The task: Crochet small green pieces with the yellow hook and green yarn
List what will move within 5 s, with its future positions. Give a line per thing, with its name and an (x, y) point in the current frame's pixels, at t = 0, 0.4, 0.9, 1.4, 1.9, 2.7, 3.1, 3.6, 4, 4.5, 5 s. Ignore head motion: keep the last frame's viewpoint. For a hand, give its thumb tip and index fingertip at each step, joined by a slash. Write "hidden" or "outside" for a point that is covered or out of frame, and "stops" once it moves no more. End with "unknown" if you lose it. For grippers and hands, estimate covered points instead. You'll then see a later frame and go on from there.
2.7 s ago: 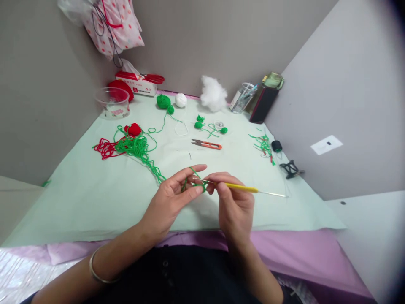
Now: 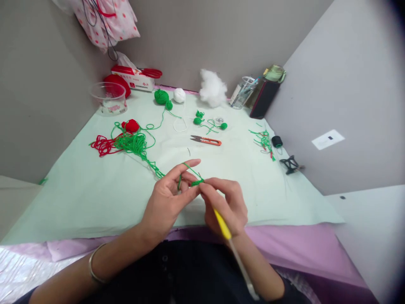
yellow-handled crochet hook: (222, 224) (244, 186) (243, 173) (233, 216) (245, 190) (243, 176) (249, 200) (225, 225) (244, 186) (255, 183) (242, 174)
right hand: (204, 193)/(196, 185) (219, 179)/(210, 177) (230, 172)/(218, 177) (210, 197)/(199, 189) (223, 182)/(211, 180) (227, 175)/(216, 178) (218, 193)/(207, 190) (205, 196)/(196, 189) (221, 182)/(211, 181) (227, 179)/(218, 177) (228, 172)/(217, 178)

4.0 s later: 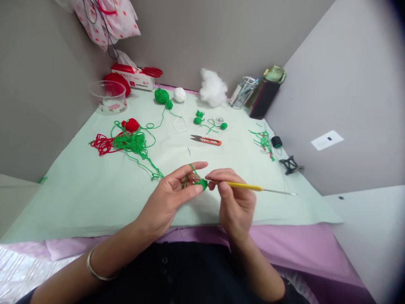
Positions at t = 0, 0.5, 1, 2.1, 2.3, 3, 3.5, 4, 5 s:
yellow-handled crochet hook: (245, 186) (256, 183) (243, 173) (239, 200) (248, 181) (242, 175) (257, 182) (257, 187) (255, 183)
left hand: (205, 183)/(204, 163) (202, 177)/(206, 166) (202, 183)/(206, 170) (206, 178)/(208, 166) (204, 180)/(206, 165) (204, 182)/(208, 169) (204, 182)/(205, 170) (205, 181)/(203, 180) (205, 185)/(205, 186)
right hand: (222, 181)/(212, 181) (228, 179)/(219, 177) (229, 172)/(218, 177) (217, 186)/(210, 179) (227, 177)/(218, 177) (226, 173)/(217, 176) (235, 176)/(225, 176) (232, 182)/(221, 181) (233, 180)/(223, 183)

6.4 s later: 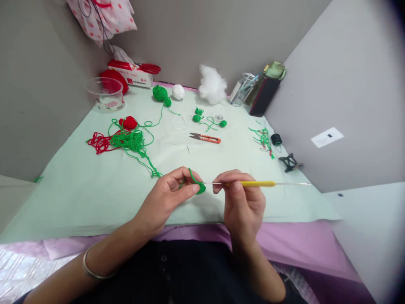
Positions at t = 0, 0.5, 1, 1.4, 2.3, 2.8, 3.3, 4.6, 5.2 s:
yellow-handled crochet hook: (256, 183) (252, 181) (247, 183) (248, 180) (225, 212) (249, 181) (242, 206) (240, 173) (249, 198)
small green crochet piece: (201, 188) (202, 190) (206, 189) (200, 186) (197, 180) (206, 184) (194, 182) (200, 185) (197, 180)
left hand: (204, 183)/(200, 186) (205, 184)/(202, 188) (208, 190)/(196, 152) (203, 184)/(195, 154) (208, 178)/(201, 156) (209, 178)/(212, 163) (202, 182)/(201, 162) (202, 181)/(205, 166) (201, 177)/(203, 162)
right hand: (232, 180)/(221, 182) (230, 179)/(219, 183) (226, 180)/(216, 181) (230, 179)/(217, 181) (207, 188)/(200, 179) (223, 175)/(216, 173) (210, 192)/(201, 184) (226, 172)/(214, 176) (217, 186)/(207, 179)

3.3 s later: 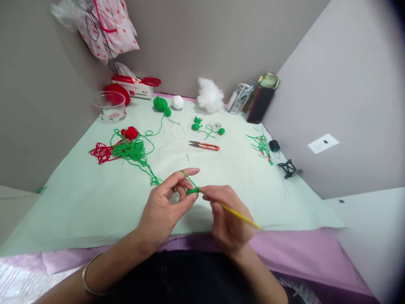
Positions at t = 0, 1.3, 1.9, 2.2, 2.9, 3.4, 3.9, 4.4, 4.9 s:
yellow-handled crochet hook: (239, 215) (237, 182) (246, 207) (241, 198) (239, 184) (244, 209) (244, 209) (249, 199) (222, 239)
small green crochet piece: (193, 191) (199, 194) (196, 189) (199, 191) (200, 191) (193, 192) (193, 193) (194, 195) (200, 195)
loose tangle of green yarn: (130, 150) (130, 150) (132, 153) (132, 154) (132, 154) (132, 154) (132, 154) (132, 154) (136, 160)
left hand: (201, 192)/(199, 172) (200, 191)/(203, 175) (199, 187)/(201, 171) (206, 192)/(203, 169) (200, 189)/(203, 173) (196, 193)/(200, 175) (194, 195)/(200, 177) (195, 197)/(202, 177) (204, 195)/(202, 173)
right hand: (209, 201)/(199, 194) (224, 181)/(212, 185) (215, 195)/(205, 189) (213, 191)/(203, 187) (221, 182)/(213, 183) (216, 201)/(206, 195) (215, 202)/(206, 195) (222, 195)/(211, 192) (206, 206)/(197, 199)

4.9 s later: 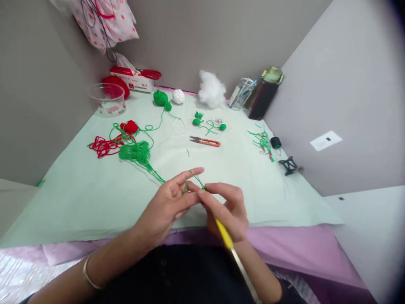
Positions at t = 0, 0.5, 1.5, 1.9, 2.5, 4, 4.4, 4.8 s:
yellow-handled crochet hook: (223, 233) (234, 212) (247, 189) (255, 198) (239, 178) (242, 194) (251, 189) (241, 179)
small green crochet piece: (202, 190) (196, 185) (193, 187) (190, 178) (198, 188) (199, 187) (194, 182) (196, 187)
left hand: (205, 189)/(204, 168) (205, 186)/(203, 166) (197, 190)/(204, 172) (194, 178)/(197, 164) (199, 186)/(202, 168) (203, 187)/(203, 167) (197, 179)/(199, 166) (199, 185)/(201, 170)
right hand: (207, 200)/(199, 194) (207, 194)/(199, 187) (222, 186)/(210, 185) (220, 187)/(211, 183) (225, 177)/(214, 178) (219, 185)/(208, 182) (224, 184)/(215, 180) (225, 178)/(213, 179)

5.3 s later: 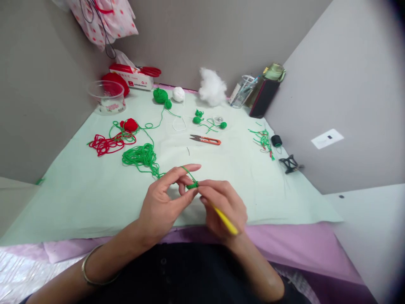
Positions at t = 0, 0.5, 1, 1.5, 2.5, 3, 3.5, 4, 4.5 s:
yellow-handled crochet hook: (225, 220) (238, 193) (242, 186) (246, 188) (251, 198) (243, 184) (240, 201) (225, 221) (240, 202)
small green crochet piece: (192, 185) (199, 186) (199, 185) (193, 184) (194, 180) (198, 184) (197, 182) (198, 181) (201, 183)
loose tangle of green yarn: (140, 155) (143, 160) (143, 161) (144, 160) (149, 165) (149, 166) (149, 166) (150, 167) (155, 172)
left hand: (201, 186)/(201, 169) (204, 186)/(203, 165) (201, 183)/(201, 164) (196, 184)/(201, 168) (198, 177)/(201, 163) (201, 180)/(200, 159) (201, 180)/(198, 164) (203, 179)/(197, 161) (201, 177)/(205, 166)
right hand: (203, 196)/(193, 189) (214, 185)/(204, 182) (221, 181)/(212, 179) (221, 184)/(209, 181) (218, 186)/(211, 178) (220, 180)/(210, 178) (215, 188)/(207, 182) (207, 194)/(202, 186) (216, 186)/(209, 178)

